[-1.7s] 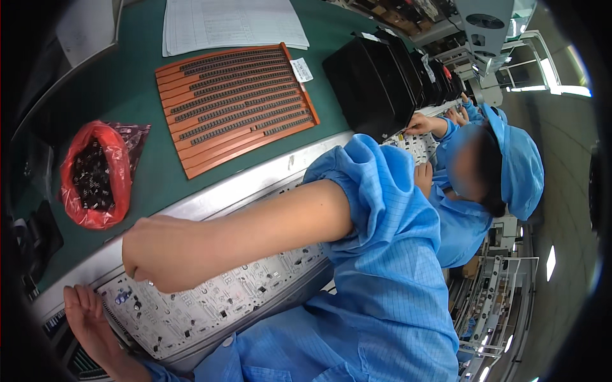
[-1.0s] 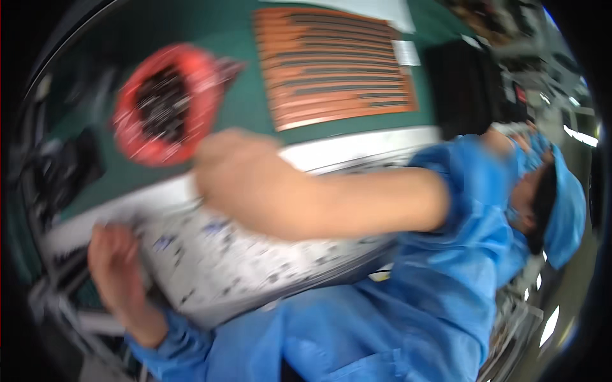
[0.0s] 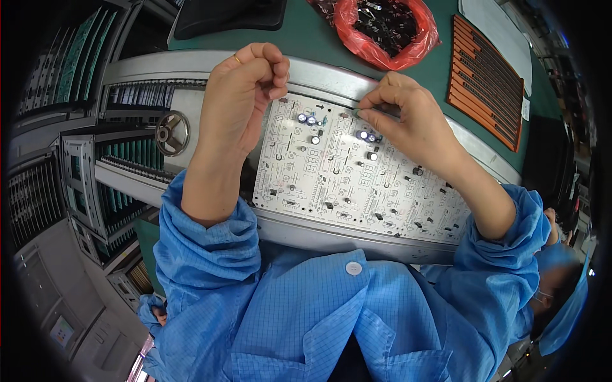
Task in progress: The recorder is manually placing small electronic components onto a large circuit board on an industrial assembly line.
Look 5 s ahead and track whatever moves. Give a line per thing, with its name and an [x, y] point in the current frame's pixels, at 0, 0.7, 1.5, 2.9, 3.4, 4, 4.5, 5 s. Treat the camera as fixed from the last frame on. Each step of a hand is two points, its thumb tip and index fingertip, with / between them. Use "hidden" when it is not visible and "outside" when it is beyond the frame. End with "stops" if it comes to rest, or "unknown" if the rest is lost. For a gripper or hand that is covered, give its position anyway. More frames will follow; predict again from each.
white circuit board panel with green underside: hidden hidden hidden hidden hidden hidden [51, 81] [73, 52]
small dark flat component: hidden [393, 80] [323, 85] [296, 94] [293, 92] hidden hidden hidden
right hand: [371, 115]/[369, 107] [386, 92]/[377, 75] [328, 84]/[315, 73] [308, 95]/[305, 82] [310, 100]/[299, 87] [579, 164]/[587, 158] [549, 190]/[558, 161] [535, 184]/[534, 161]

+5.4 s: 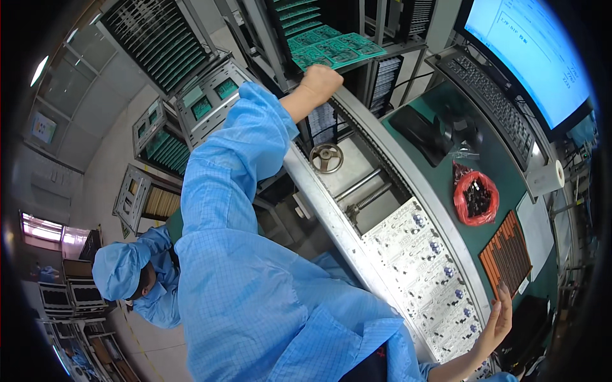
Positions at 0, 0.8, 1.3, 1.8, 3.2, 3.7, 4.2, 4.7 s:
white circuit board panel with green underside: [335, 50] [352, 181] [378, 191] [370, 212] [353, 171] [349, 168] [391, 232] [458, 300]
left hand: [330, 85]/[329, 85] [345, 212]/[355, 209] [285, 181]/[290, 173] [338, 142]/[343, 157] [340, 118]/[339, 120] [337, 118]/[335, 120] [403, 180]/[401, 170] [401, 381]/outside
right hand: [500, 304]/[502, 291] [407, 277]/[409, 243] [410, 256]/[422, 239] [397, 255]/[407, 234] [462, 292]/[475, 275] [457, 292]/[467, 275] [399, 323]/[401, 320] unknown

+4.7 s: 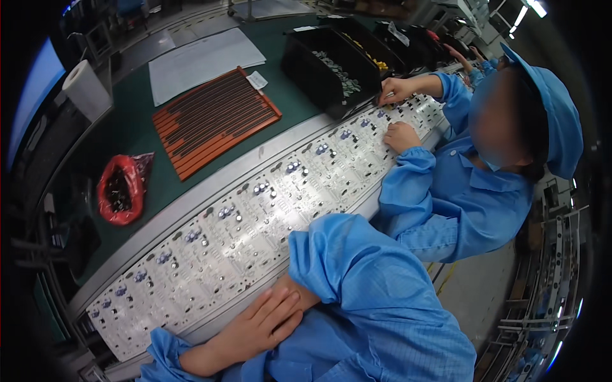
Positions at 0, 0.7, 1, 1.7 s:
left hand: [280, 329]/[300, 311] [282, 347]/[289, 317] [271, 333]/[290, 321] [274, 331]/[291, 317]

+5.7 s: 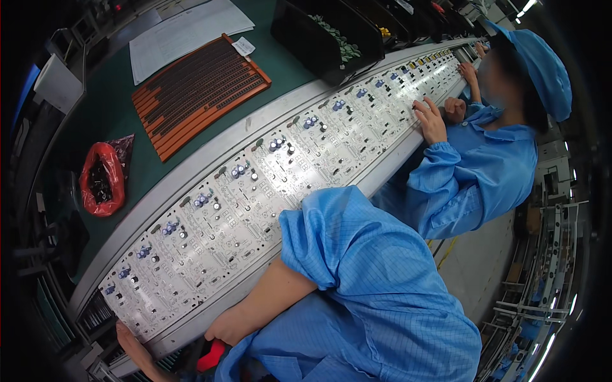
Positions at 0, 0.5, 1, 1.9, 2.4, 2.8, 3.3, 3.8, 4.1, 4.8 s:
white circuit board panel: [254, 199] [259, 200] [232, 219] [236, 217] [228, 221] stops
white circuit board panel with green underside: [158, 274] [167, 274] [156, 288] [146, 295] stops
small black electronic component: hidden hidden hidden hidden hidden hidden hidden hidden [73, 199] [105, 258]
left hand: [118, 321]/[126, 313] [117, 327]/[127, 317] [123, 332]/[125, 323] [134, 328]/[132, 319] [117, 310]/[128, 325] [67, 247]/[70, 246] [86, 206]/[84, 197] [80, 204]/[80, 197] [72, 202]/[73, 197] [103, 265]/[104, 251]

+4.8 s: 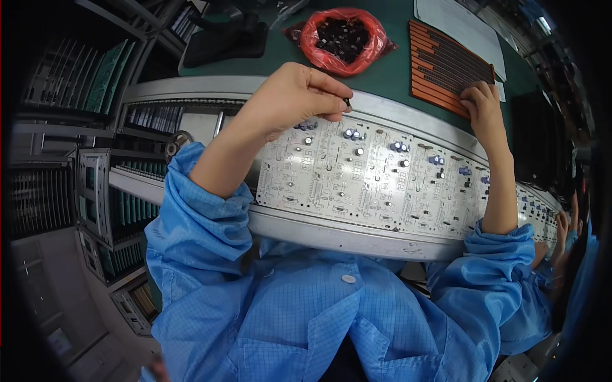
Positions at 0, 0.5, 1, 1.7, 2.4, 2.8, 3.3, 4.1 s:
small black electronic component: [347, 101] [335, 102] [332, 105] [336, 112] stops
tiny dark transistor: hidden [425, 134] [417, 155] [412, 163] [408, 163] [408, 164] [406, 161] hidden
left hand: [344, 104]/[347, 95] [334, 106]/[336, 97] [332, 110]/[334, 103] [335, 116]/[335, 109] [332, 117]/[333, 111] [334, 121]/[333, 112] [332, 121]/[332, 112] [332, 122]/[338, 111]
right hand: [467, 99]/[466, 92] [440, 134]/[439, 123] [425, 160]/[425, 150] [415, 170]/[418, 159] [414, 170]/[417, 159] [416, 173]/[417, 160] [418, 174]/[415, 160] [478, 115]/[478, 108]

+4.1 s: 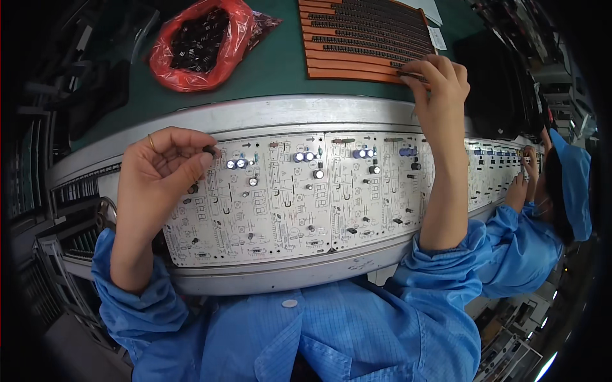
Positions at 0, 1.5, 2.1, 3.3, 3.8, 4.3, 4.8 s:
left hand: [207, 160]/[211, 142] [290, 231]/[291, 223] [291, 240]/[297, 225] [208, 27]/[212, 27] [204, 20]/[205, 22] [205, 21]/[207, 20] [167, 124]/[171, 109]
right hand: [413, 76]/[410, 67] [452, 86]/[452, 86] [439, 81]/[433, 73] [290, 175]/[285, 165] [286, 170]/[281, 160] stops

